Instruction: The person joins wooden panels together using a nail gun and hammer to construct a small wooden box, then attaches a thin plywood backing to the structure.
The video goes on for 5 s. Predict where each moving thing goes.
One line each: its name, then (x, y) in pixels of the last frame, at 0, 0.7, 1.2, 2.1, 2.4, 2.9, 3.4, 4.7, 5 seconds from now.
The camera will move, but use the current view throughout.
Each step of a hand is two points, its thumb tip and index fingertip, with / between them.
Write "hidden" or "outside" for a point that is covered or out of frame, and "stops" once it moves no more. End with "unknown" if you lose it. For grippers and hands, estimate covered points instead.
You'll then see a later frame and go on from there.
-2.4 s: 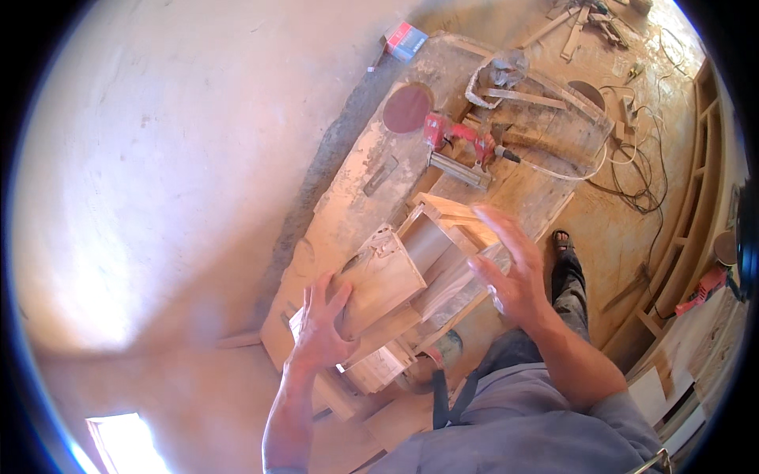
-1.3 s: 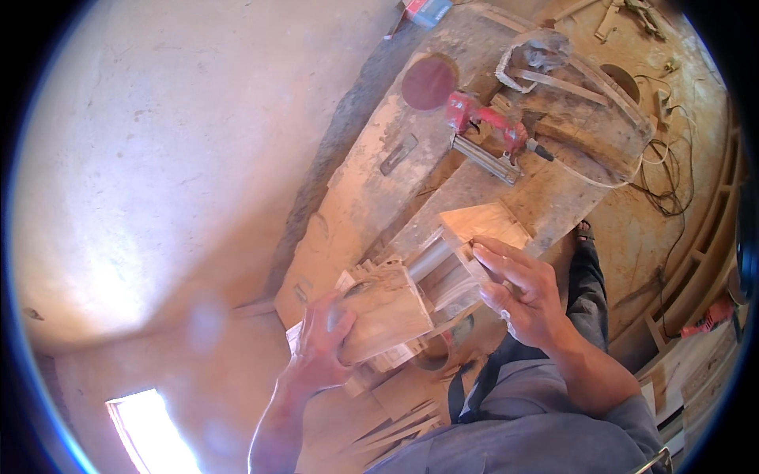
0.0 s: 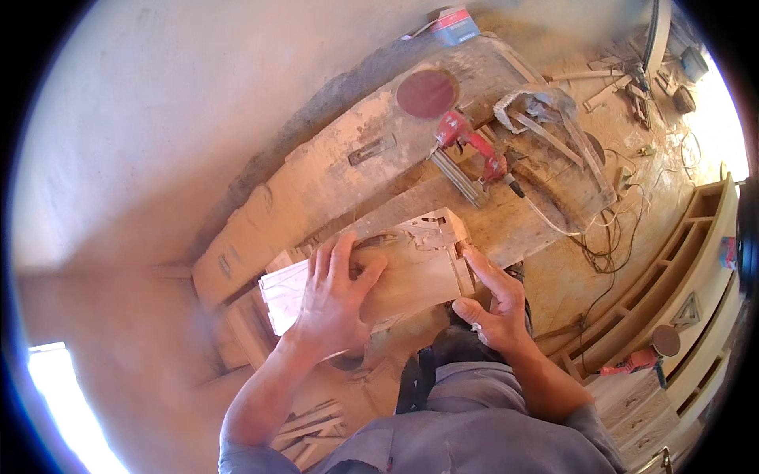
knotty wooden side panel: (370, 275) (366, 280) (370, 258) (362, 285) stops
red pneumatic nail gun: (467, 152) (467, 152) (467, 152) (467, 152) (467, 152) (466, 148) (482, 163) (527, 226) (529, 224)
left hand: (363, 309)/(384, 263) (416, 299)/(416, 241) (457, 269)/(451, 230) (409, 300)/(395, 245) (412, 312)/(395, 274) (463, 293)/(467, 293) (467, 292)/(472, 299) (455, 290)/(458, 301) (456, 290)/(460, 300)
right hand: (455, 306)/(468, 254) (405, 225)/(398, 191) (306, 270)/(306, 235) (557, 205)/(555, 194) (548, 201)/(545, 188) (484, 151)/(481, 137) (497, 171)/(492, 160) (542, 253)/(526, 232) (542, 254)/(528, 238)

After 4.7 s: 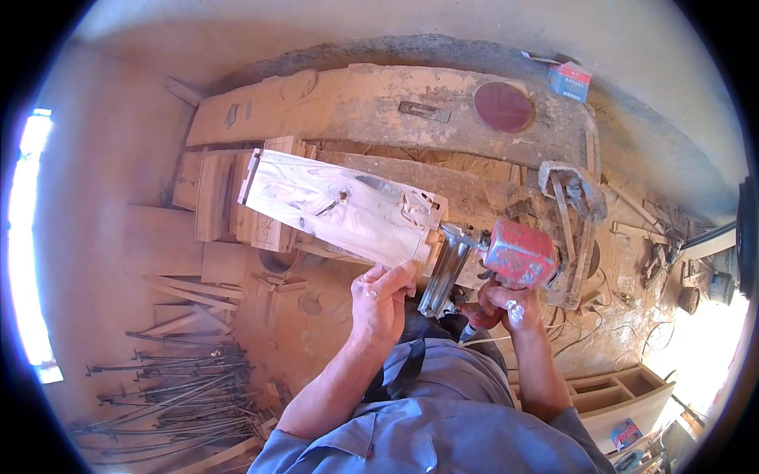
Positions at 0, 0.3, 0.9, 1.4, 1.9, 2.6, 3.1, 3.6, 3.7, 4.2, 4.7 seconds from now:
wooden drawer box: (342, 218) (343, 217) (342, 218) (343, 217) (342, 217) (341, 215) (340, 214) (342, 213) (349, 209) (326, 178) (361, 222)
knotty wooden side panel: (343, 207) (344, 207) (343, 207) (343, 206) (342, 206) (342, 205) (341, 209) (346, 208) (352, 205) (364, 186) (446, 240)
red pneumatic nail gun: (498, 263) (500, 264) (501, 263) (503, 278) (496, 282) (506, 276) (522, 204) (522, 221) stops
left hand: (407, 266)/(403, 276) (407, 266)/(404, 276) (407, 265)/(401, 279) (407, 262)/(408, 267) (406, 263)/(403, 267) (408, 261)/(402, 267) (299, 256)/(309, 249) (236, 176)/(255, 164) (257, 164)/(278, 156) (269, 120)/(295, 112) (441, 214)/(443, 180)
right hand: (491, 293)/(491, 268) (491, 294)/(489, 274) (493, 294)/(491, 267) (496, 308)/(493, 282) (489, 309)/(489, 288) (496, 301)/(496, 279) (532, 235)/(537, 211) (493, 229)/(504, 203) (472, 237)/(486, 206) (474, 232)/(477, 207) (438, 255)/(466, 210)

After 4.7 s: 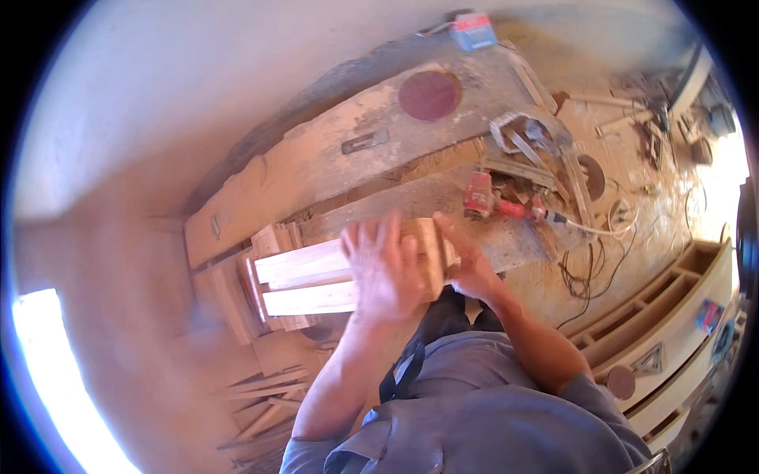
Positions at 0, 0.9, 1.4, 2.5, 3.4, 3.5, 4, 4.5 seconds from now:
knotty wooden side panel: (436, 251) (432, 254) (421, 259) (427, 258) (427, 257) (428, 258) (434, 254) (437, 254)
hatchet-shaped hammer with wooden handle: hidden hidden hidden (464, 269) (464, 264) (464, 263) (484, 258) (515, 240)
left hand: (405, 244)/(393, 213) (394, 258)/(421, 198) (396, 270)/(423, 211) (406, 265)/(413, 190) (406, 265)/(410, 184) (407, 266)/(408, 180) (400, 262)/(413, 182) (400, 266)/(413, 182)
right hand: (437, 268)/(440, 217) (421, 281)/(429, 219) (535, 260)/(543, 236) (450, 325)/(458, 306) (449, 323)/(458, 300) (449, 322)/(458, 301) (485, 316)/(487, 300) (524, 220)/(521, 199)

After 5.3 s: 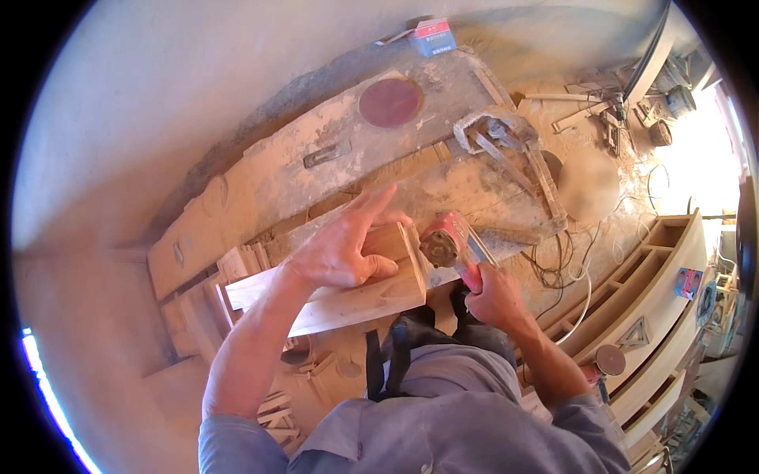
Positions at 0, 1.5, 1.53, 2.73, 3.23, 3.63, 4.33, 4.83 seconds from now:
wooden drawer box: (334, 287) (327, 285) (328, 285) (309, 297) (327, 288) (322, 290) stops
red pneumatic nail gun: (457, 249) (455, 287) (460, 293) (534, 289) (547, 248) (549, 252) (472, 316) (480, 308)
left hand: (386, 271)/(387, 183) (408, 258)/(405, 177) (408, 259)/(405, 177) (397, 269)/(370, 230) (417, 287)/(390, 267) (416, 287)/(361, 280) (428, 285)/(377, 277) (429, 286)/(379, 276)
right hand: (477, 291)/(480, 282) (499, 373)/(500, 324) (501, 378)/(503, 329) (551, 353)/(550, 330) (564, 298)/(557, 279) (582, 308)/(566, 281) (544, 356)/(516, 326) (553, 363)/(517, 316)

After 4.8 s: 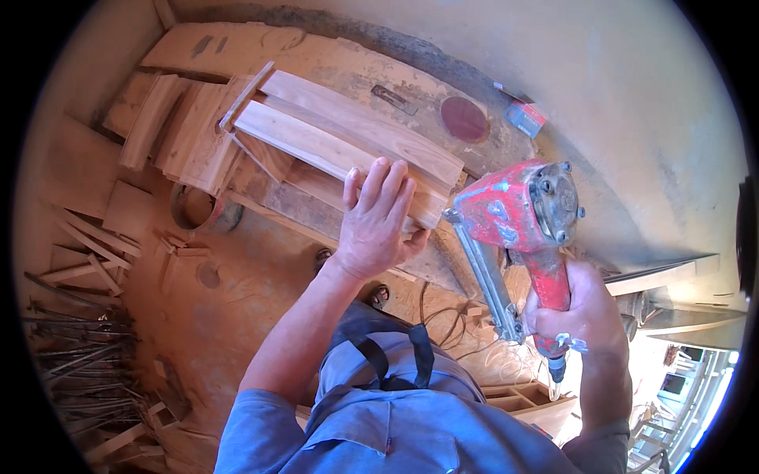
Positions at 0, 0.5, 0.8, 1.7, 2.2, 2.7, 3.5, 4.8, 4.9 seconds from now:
wooden drawer box: (342, 148) (341, 147) (340, 147) (340, 146) (341, 147) (351, 148) (378, 160) stops
red pneumatic nail gun: (519, 231) (508, 221) (535, 207) (538, 174) (520, 170) (516, 225) (496, 239) stops
hatchet-shaped hammer with wooden handle: (448, 261) (448, 261) (448, 261) (448, 261) (448, 261) (448, 261) (448, 261) (422, 254) (412, 271)
left hand: (418, 230)/(409, 182) (418, 233)/(410, 182) (416, 232)/(408, 183) (417, 234)/(407, 184) (416, 232)/(407, 184) (409, 233)/(403, 185) (414, 140)/(398, 133) (408, 128)/(384, 140) (406, 129)/(381, 141)
right hand: (533, 316)/(517, 270) (530, 304)/(526, 289) (550, 293)/(545, 273) (559, 257)/(546, 228) (551, 252)/(538, 227) (511, 263)/(515, 249) (432, 216)/(455, 187) (416, 262)/(421, 250) (409, 259)/(416, 250)

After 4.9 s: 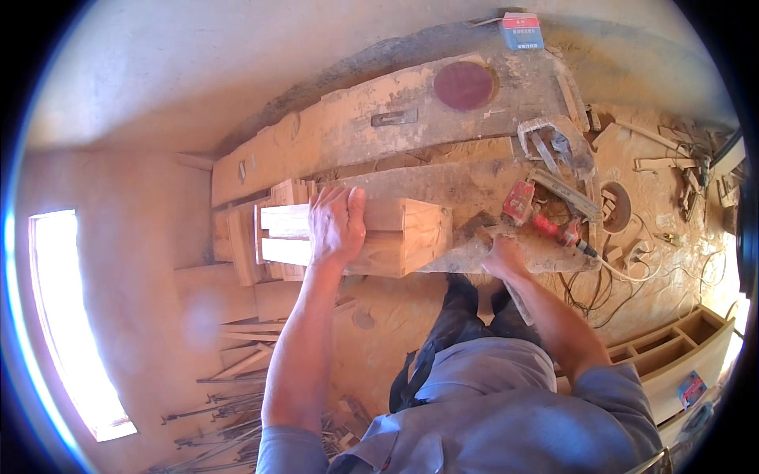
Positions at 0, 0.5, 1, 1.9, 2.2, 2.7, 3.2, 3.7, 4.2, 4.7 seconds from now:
wooden drawer box: (353, 237) (350, 237) (345, 238) (337, 236) (332, 237) (331, 248) (363, 298) (400, 267) (379, 235) (381, 229)
hatchet-shaped hammer with wooden handle: (503, 263) (438, 254) (447, 247) (451, 237) (422, 220) (498, 254) (553, 310) (567, 303) (525, 282) (490, 240)
left hand: (358, 192)/(355, 209) (359, 191)/(357, 205) (358, 188)/(357, 204) (359, 184)/(358, 201) (352, 182)/(356, 195) (354, 224)/(353, 207) (358, 360)/(351, 346) (447, 321)/(439, 316) (431, 266)/(425, 233) (442, 256)/(437, 209)
right hand: (488, 258)/(493, 244) (430, 248)/(432, 260) (431, 242)/(435, 254) (440, 244)/(456, 232) (444, 233)/(450, 209) (489, 271)/(504, 262) (541, 312)/(549, 315) (552, 307)/(561, 310) (510, 295)/(518, 298) (486, 268)/(497, 261)

